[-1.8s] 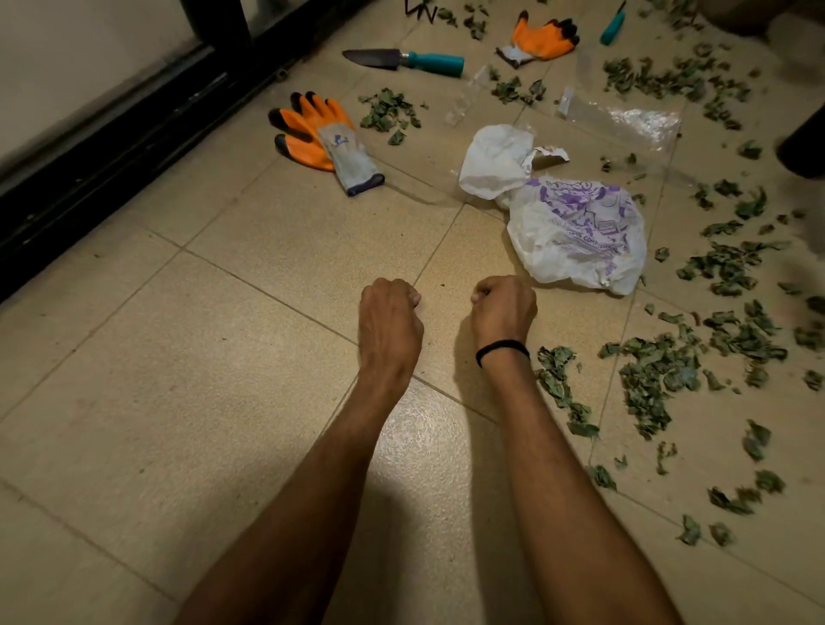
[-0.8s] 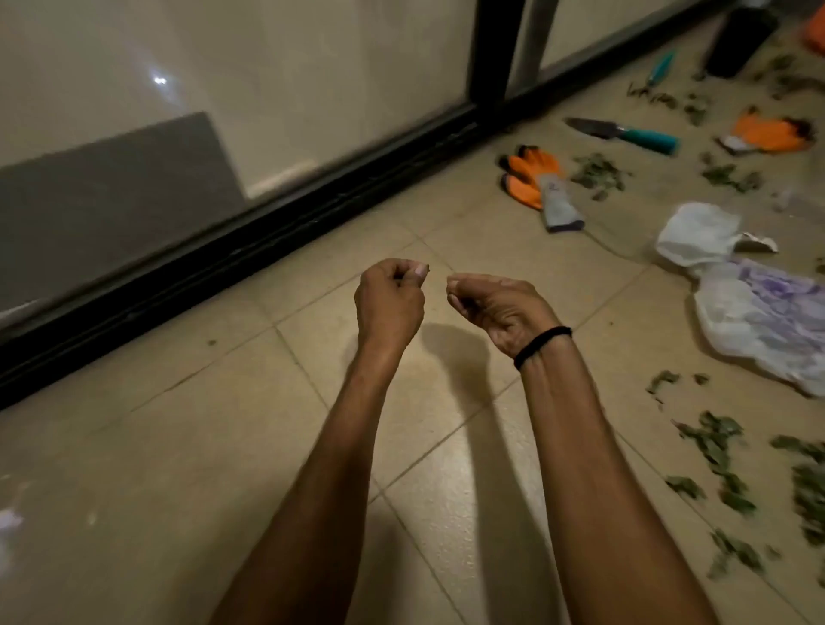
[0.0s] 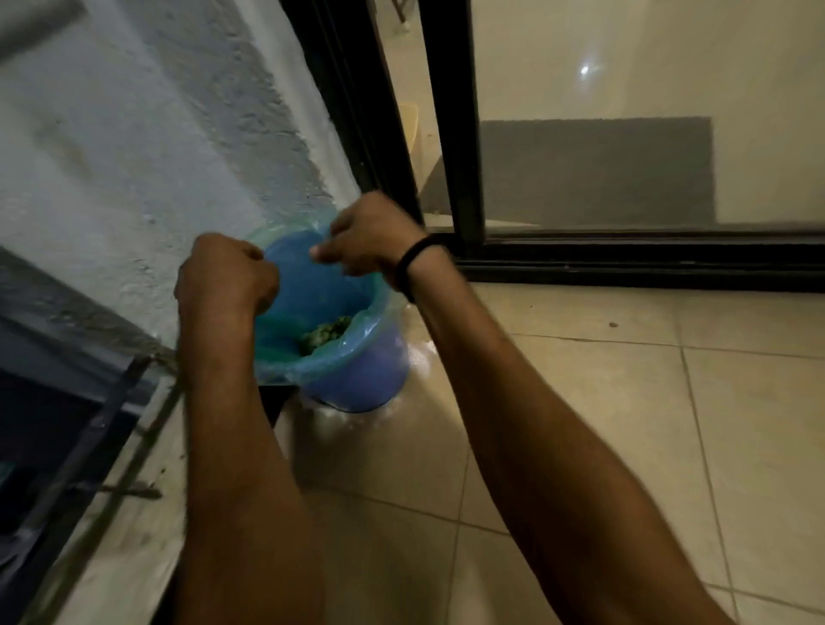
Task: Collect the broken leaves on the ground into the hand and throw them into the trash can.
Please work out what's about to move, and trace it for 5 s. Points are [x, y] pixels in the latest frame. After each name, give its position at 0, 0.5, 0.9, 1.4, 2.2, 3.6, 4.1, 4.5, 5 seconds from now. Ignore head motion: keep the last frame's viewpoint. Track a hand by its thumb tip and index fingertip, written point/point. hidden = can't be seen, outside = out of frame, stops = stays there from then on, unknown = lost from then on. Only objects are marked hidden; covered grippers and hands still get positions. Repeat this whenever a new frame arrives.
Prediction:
left hand: [272, 273]/[267, 264] [465, 182]/[462, 178] [548, 305]/[538, 288] [537, 310]/[530, 309] [733, 308]/[736, 304] [656, 271]/[652, 271] [317, 239]/[315, 231] [303, 289]/[269, 271] [561, 222]/[557, 193]
right hand: [315, 254]/[332, 255] [541, 246]/[539, 242] [633, 327]/[634, 319] [693, 329]/[685, 328] outside [685, 320]/[682, 333] [388, 220]/[383, 219] [316, 263]/[337, 253] [606, 263]/[597, 274]

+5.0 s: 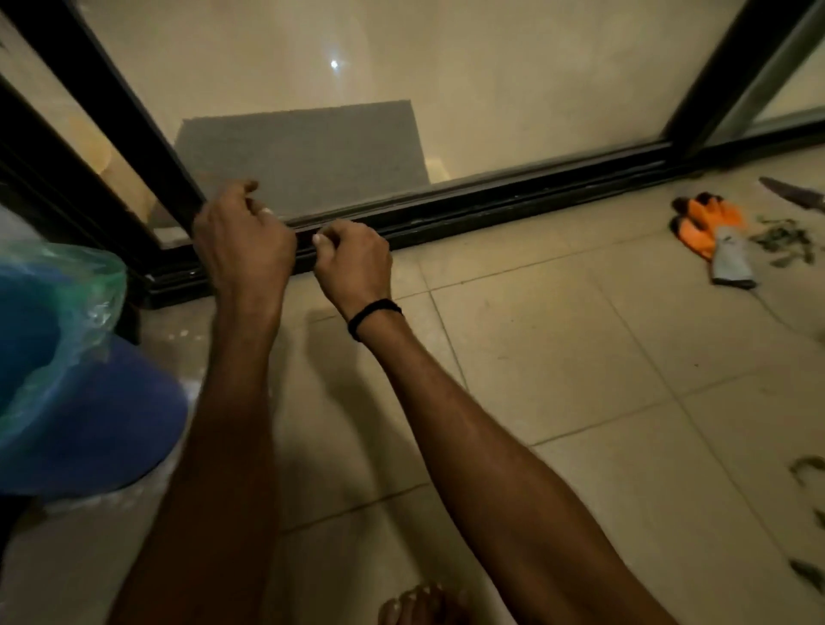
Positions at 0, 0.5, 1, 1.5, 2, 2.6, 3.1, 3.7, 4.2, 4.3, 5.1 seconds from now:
left hand: [256, 208]/[249, 180] [593, 280]/[592, 259] [809, 465]/outside [815, 467]/[808, 455] [802, 443]/[804, 450] outside/[807, 481] outside [808, 458]/outside outside outside [810, 430]/[793, 453]
right hand: [322, 238]/[320, 249] [637, 315]/[628, 315] outside outside outside outside outside outside outside outside outside

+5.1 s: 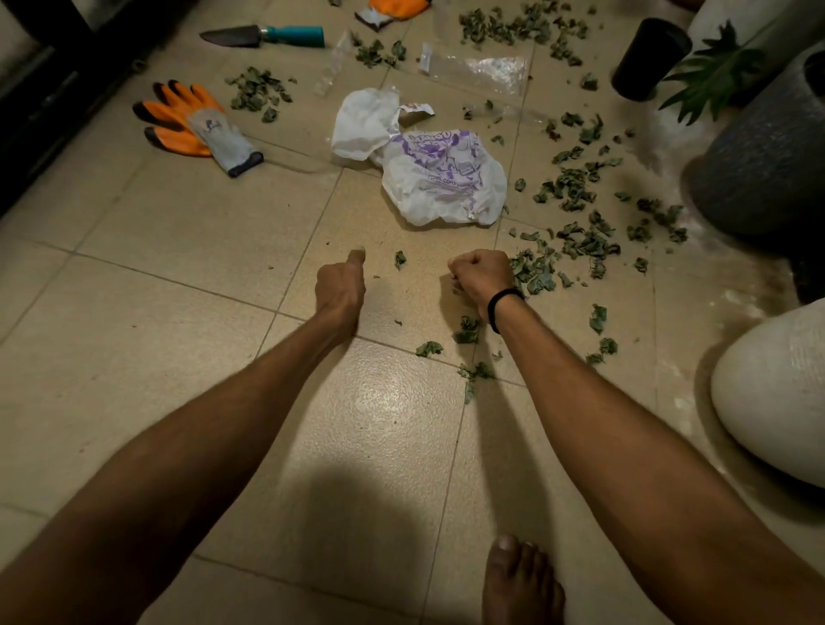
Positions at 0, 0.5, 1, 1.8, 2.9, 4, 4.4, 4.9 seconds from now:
handful of dry green leaf pieces: [458, 282] [447, 283] [436, 284] [421, 273] [459, 336] [490, 317] [498, 341] [508, 370]
left hand: [357, 254]/[364, 280] [416, 266]/[401, 261] [342, 238]/[356, 237] [376, 276]/[374, 281] [429, 316]/[423, 336] [377, 268]/[385, 302] [415, 300]/[406, 327] [455, 319]/[447, 337]
right hand: [457, 269]/[453, 269] [449, 291]/[446, 292] [435, 275]/[423, 267] [422, 253]/[416, 258] [458, 310]/[479, 321] [483, 304]/[470, 299] [472, 341]/[501, 352] [525, 348]/[510, 365]

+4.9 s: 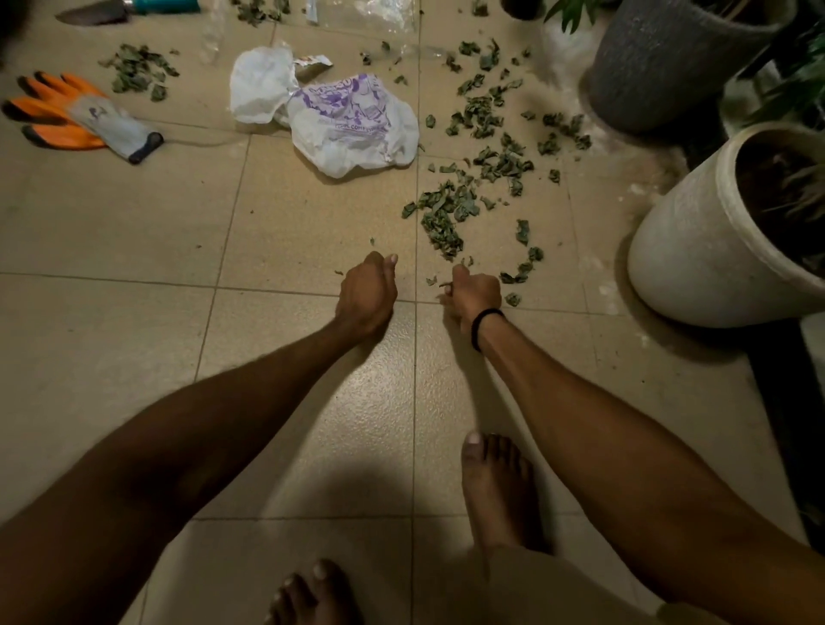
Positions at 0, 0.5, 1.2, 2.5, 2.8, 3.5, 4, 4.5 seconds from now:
handful of dry green leaf pieces: [447, 291] hidden hidden hidden hidden [562, 276] [484, 242] [393, 201]
left hand: [388, 255]/[386, 275] [440, 288]/[425, 283] [440, 263]/[448, 257] [458, 262]/[469, 260] [513, 264]/[503, 248] [531, 242]/[516, 239] [496, 197]/[488, 214] [305, 116]/[312, 153]
right hand: [459, 270]/[449, 288] [535, 265]/[523, 279] [518, 287]/[519, 292] [509, 255]/[514, 259] [568, 251]/[558, 270] [553, 267]/[566, 279] [555, 261]/[547, 272] [379, 173]/[383, 175]

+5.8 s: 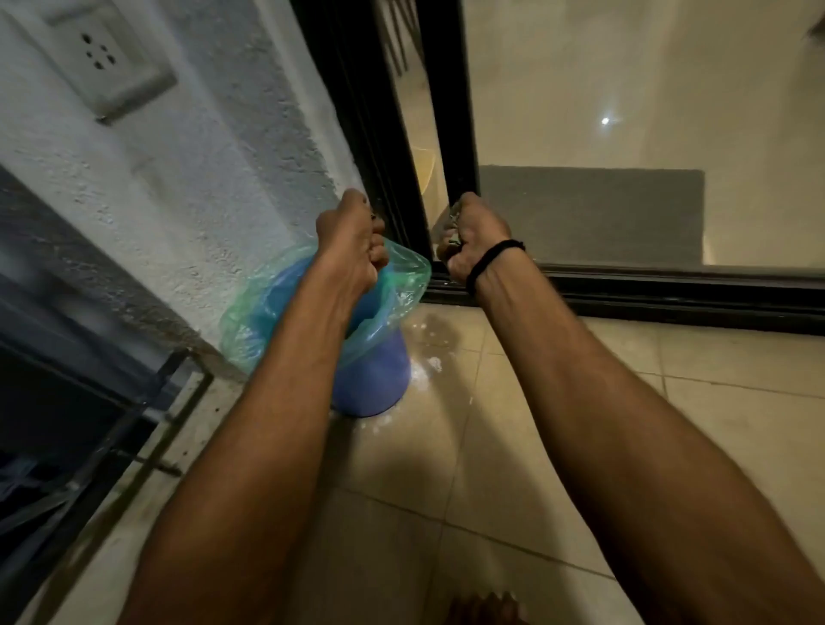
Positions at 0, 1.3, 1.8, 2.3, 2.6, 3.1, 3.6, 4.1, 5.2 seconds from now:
left hand: [362, 210]/[364, 210] [327, 166]/[352, 197] [789, 153]/[816, 202] outside unknown
right hand: [452, 214]/[453, 214] [433, 197]/[411, 212] outside outside unknown

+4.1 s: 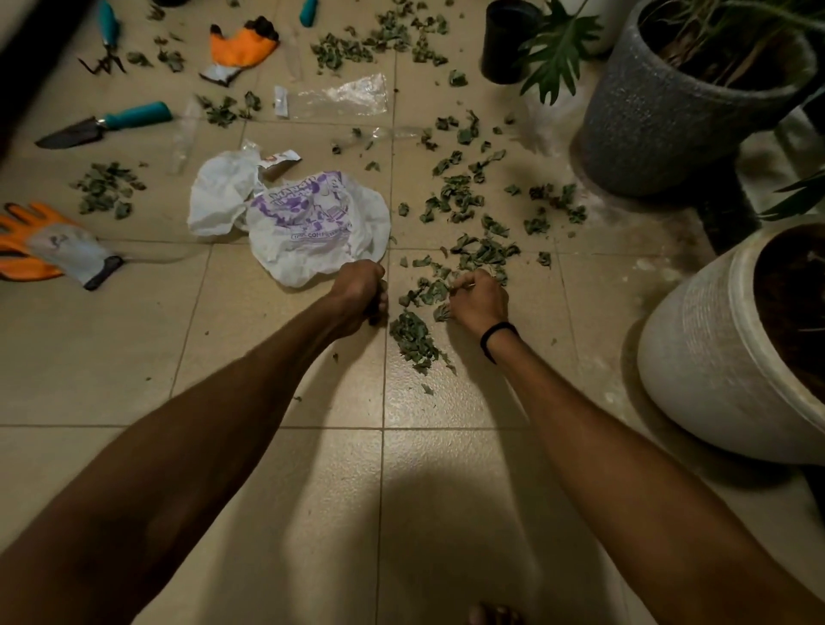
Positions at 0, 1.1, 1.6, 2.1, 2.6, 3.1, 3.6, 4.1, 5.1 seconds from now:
clump of broken green leaves: [414, 338] [396, 317] [368, 317] [371, 315] [352, 299] [370, 357] [364, 363] [358, 369] [323, 372]
bunch of crumpled green leaves: [433, 292] [429, 304] [426, 289] [418, 322] [409, 354] [453, 325] hidden hidden hidden
left hand: [374, 287]/[379, 283] [400, 324]/[392, 325] [350, 296]/[354, 329] [389, 320]/[366, 301] [360, 299]/[360, 312] [396, 351]/[374, 368] [424, 396]/[418, 384] [373, 360]/[368, 368] [335, 360]/[343, 370]
right hand: [459, 297]/[453, 289] [435, 316]/[433, 316] [444, 281]/[433, 278] [425, 292]/[419, 286] [397, 355]/[407, 345] [453, 302]/[446, 316] [444, 342]/[451, 347] [466, 352]/[466, 354] [422, 377]/[420, 371]

